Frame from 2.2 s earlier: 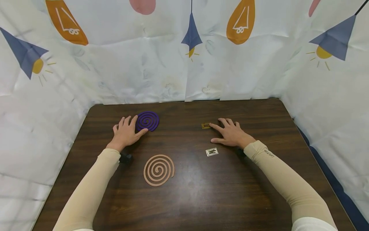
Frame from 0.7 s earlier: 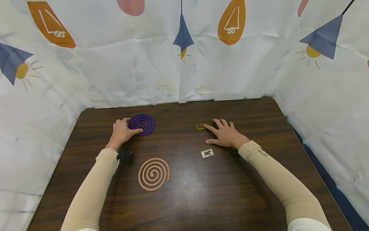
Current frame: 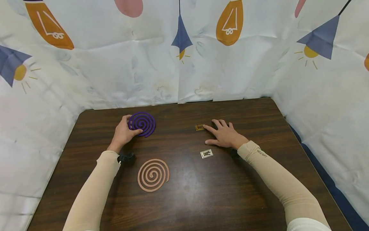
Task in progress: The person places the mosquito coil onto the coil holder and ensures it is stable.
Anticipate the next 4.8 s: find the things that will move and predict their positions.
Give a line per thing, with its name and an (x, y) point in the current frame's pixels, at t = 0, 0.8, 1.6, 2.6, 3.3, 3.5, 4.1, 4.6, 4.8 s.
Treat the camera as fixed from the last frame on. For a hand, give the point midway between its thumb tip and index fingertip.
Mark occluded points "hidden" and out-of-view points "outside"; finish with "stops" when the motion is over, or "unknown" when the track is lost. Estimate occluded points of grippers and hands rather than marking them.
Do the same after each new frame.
purple mosquito coil: (142, 124) (142, 124) (144, 125) (146, 123) (149, 122) (150, 122) (153, 122) stops
left hand: (129, 123) (129, 121) (130, 120) (133, 120) (138, 120) (139, 120) (142, 120) (144, 120) (145, 119)

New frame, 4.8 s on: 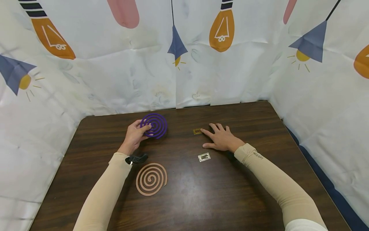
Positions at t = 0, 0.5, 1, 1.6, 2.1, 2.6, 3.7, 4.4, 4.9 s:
purple mosquito coil: (154, 126) (156, 126) (159, 125) (162, 124) (164, 124) (167, 124) (172, 123) (177, 123) (180, 124)
left hand: (143, 124) (145, 123) (148, 122) (152, 122) (154, 121) (156, 121) (162, 120) (167, 120) (170, 121)

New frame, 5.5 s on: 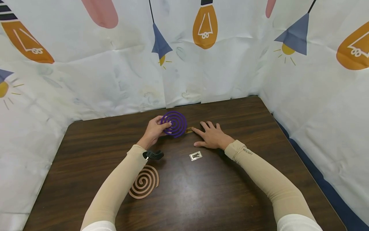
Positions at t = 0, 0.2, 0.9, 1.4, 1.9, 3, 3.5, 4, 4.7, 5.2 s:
purple mosquito coil: (174, 124) (176, 124) (179, 125) (182, 126) (183, 126) (187, 127) stops
left hand: (164, 122) (166, 121) (169, 122) (172, 123) (174, 123) (177, 123) stops

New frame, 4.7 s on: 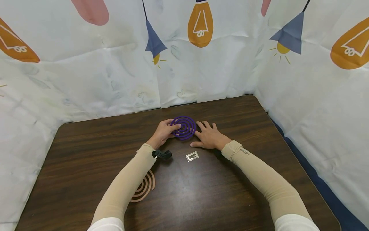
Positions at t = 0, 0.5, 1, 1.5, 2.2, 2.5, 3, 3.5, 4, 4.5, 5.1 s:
left hand: (174, 123) (174, 124) (174, 124) (174, 124) (174, 125) (172, 125) (166, 127) (161, 129) (154, 130) (147, 133) (139, 140)

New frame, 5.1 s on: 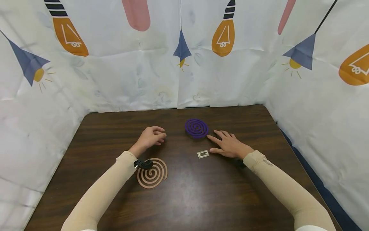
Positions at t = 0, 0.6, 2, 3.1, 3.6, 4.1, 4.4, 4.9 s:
left hand: (158, 134) (147, 141) (140, 163) (142, 167) (141, 168) (142, 167) stops

